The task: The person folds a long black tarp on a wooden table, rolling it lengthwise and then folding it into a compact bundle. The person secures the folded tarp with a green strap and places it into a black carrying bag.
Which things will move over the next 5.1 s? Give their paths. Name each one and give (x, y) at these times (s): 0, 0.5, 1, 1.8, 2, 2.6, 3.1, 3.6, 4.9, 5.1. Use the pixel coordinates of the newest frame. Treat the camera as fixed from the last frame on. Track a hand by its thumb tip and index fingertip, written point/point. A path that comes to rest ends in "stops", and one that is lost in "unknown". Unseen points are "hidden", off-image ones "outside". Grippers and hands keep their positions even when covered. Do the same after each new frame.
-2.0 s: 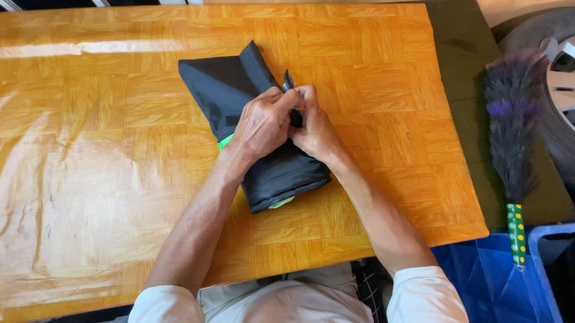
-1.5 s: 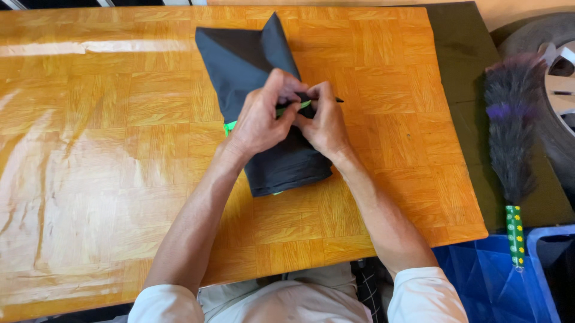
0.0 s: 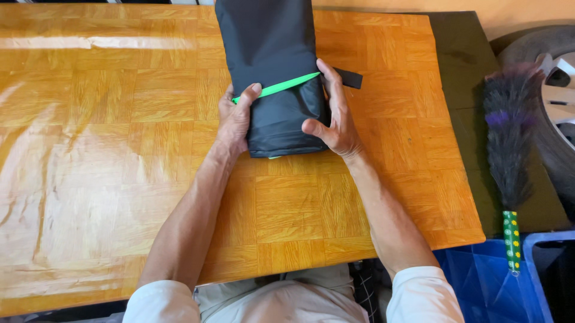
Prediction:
black zip pouch with green trim: (268, 41) (279, 50) (294, 39) (290, 46) (288, 30) (293, 33) (287, 32) (294, 41) (280, 52) (280, 58)
folded black tarp: (286, 122) (287, 125) (276, 127) (288, 118) (284, 111) (285, 110) (285, 110) (292, 101) (283, 110) (285, 114)
left hand: (260, 83)/(252, 83) (266, 88)/(261, 89) (248, 71)/(282, 63) (271, 100)/(237, 67) (266, 94)/(250, 68) (262, 86)/(252, 80) (262, 85)/(245, 77) (273, 93)/(249, 90) (278, 113)/(245, 90) (279, 110)/(245, 100)
right hand: (302, 125)/(321, 61) (293, 116)/(327, 73) (277, 183)/(316, 82) (296, 99)/(334, 74) (299, 100)/(335, 62) (298, 95)/(331, 78) (301, 92)/(333, 72) (308, 89)/(330, 70) (289, 118)/(317, 91) (290, 115)/(319, 95)

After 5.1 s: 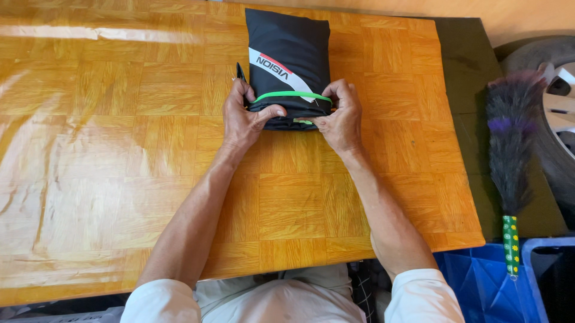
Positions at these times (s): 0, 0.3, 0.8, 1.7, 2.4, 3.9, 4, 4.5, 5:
black zip pouch with green trim: (288, 56) (288, 58) (288, 68) (292, 79) (310, 173) (305, 174) stops
left hand: (285, 108)/(252, 96) (281, 108)/(256, 96) (281, 111)/(254, 109) (267, 115)/(250, 115) (268, 215)/(255, 212) (284, 214)/(304, 204) (286, 216)/(302, 205) (281, 212)/(285, 193) (267, 211)/(284, 195)
right hand: (296, 112)/(326, 94) (302, 111)/(324, 88) (307, 107)/(324, 95) (325, 118)/(333, 117) (281, 164)/(291, 131) (329, 197)/(324, 193) (329, 197)/(324, 191) (332, 209)/(324, 191) (330, 221)/(325, 189)

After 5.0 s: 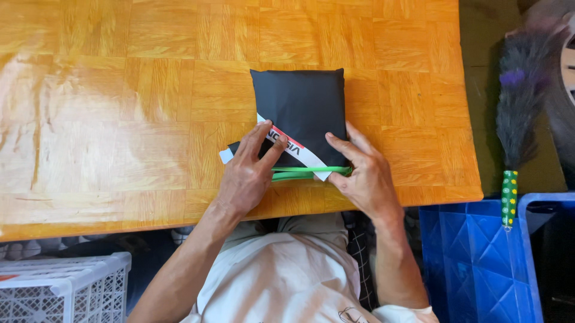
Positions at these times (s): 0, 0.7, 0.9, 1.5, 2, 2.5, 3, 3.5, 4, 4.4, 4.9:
black zip pouch with green trim: (301, 121) (272, 137) (278, 128) (287, 130) (286, 127) (286, 109) (285, 108) (285, 106) (286, 106) (288, 102) (288, 97)
left hand: (266, 158)/(284, 141) (245, 123)/(251, 114) (252, 118)/(244, 104) (285, 133)/(279, 95) (288, 143)/(275, 97) (290, 118)/(273, 69) (286, 117)/(268, 67) (286, 119)/(278, 72) (288, 137)/(284, 90) (269, 149)/(283, 110) (280, 135)/(229, 58)
right hand: (329, 168)/(326, 135) (291, 154)/(280, 139) (307, 109)/(316, 90) (293, 127)/(295, 92) (280, 133)/(292, 96) (283, 111)/(296, 76) (281, 110)/(291, 75) (282, 110)/(294, 74) (279, 162)/(284, 106) (291, 143)/(286, 112) (286, 137)/(316, 81)

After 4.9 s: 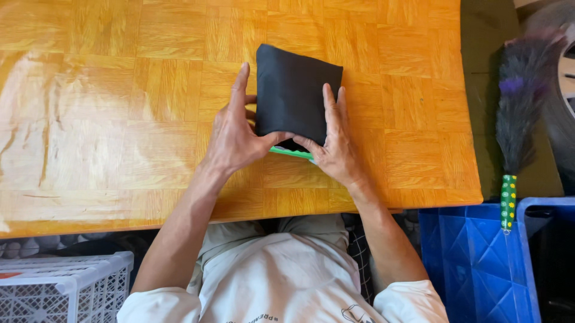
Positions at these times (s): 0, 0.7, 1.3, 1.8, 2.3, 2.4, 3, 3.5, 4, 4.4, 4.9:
black zip pouch with green trim: (296, 100) (344, 115) (311, 94) (311, 92) (308, 89) (308, 90) (308, 93) (309, 93) (318, 100) (326, 89) (291, 93)
left hand: (288, 136)/(241, 61) (324, 169)/(336, 148) (283, 141)/(300, 113) (281, 132)/(299, 111) (305, 124)/(312, 120) (305, 125)/(313, 120) (308, 128)/(311, 125) (304, 128)/(309, 130) (269, 109)/(277, 108) (299, 106)/(276, 95) (299, 126)/(285, 98)
right hand: (293, 139)/(324, 85) (350, 111)/(363, 85) (325, 106)/(353, 71) (314, 139)/(325, 97) (315, 124)/(315, 115) (315, 121)/(313, 117) (318, 120)/(315, 122) (311, 134)/(323, 130) (312, 117)/(322, 94) (311, 114)/(361, 69) (370, 93)/(328, 77)

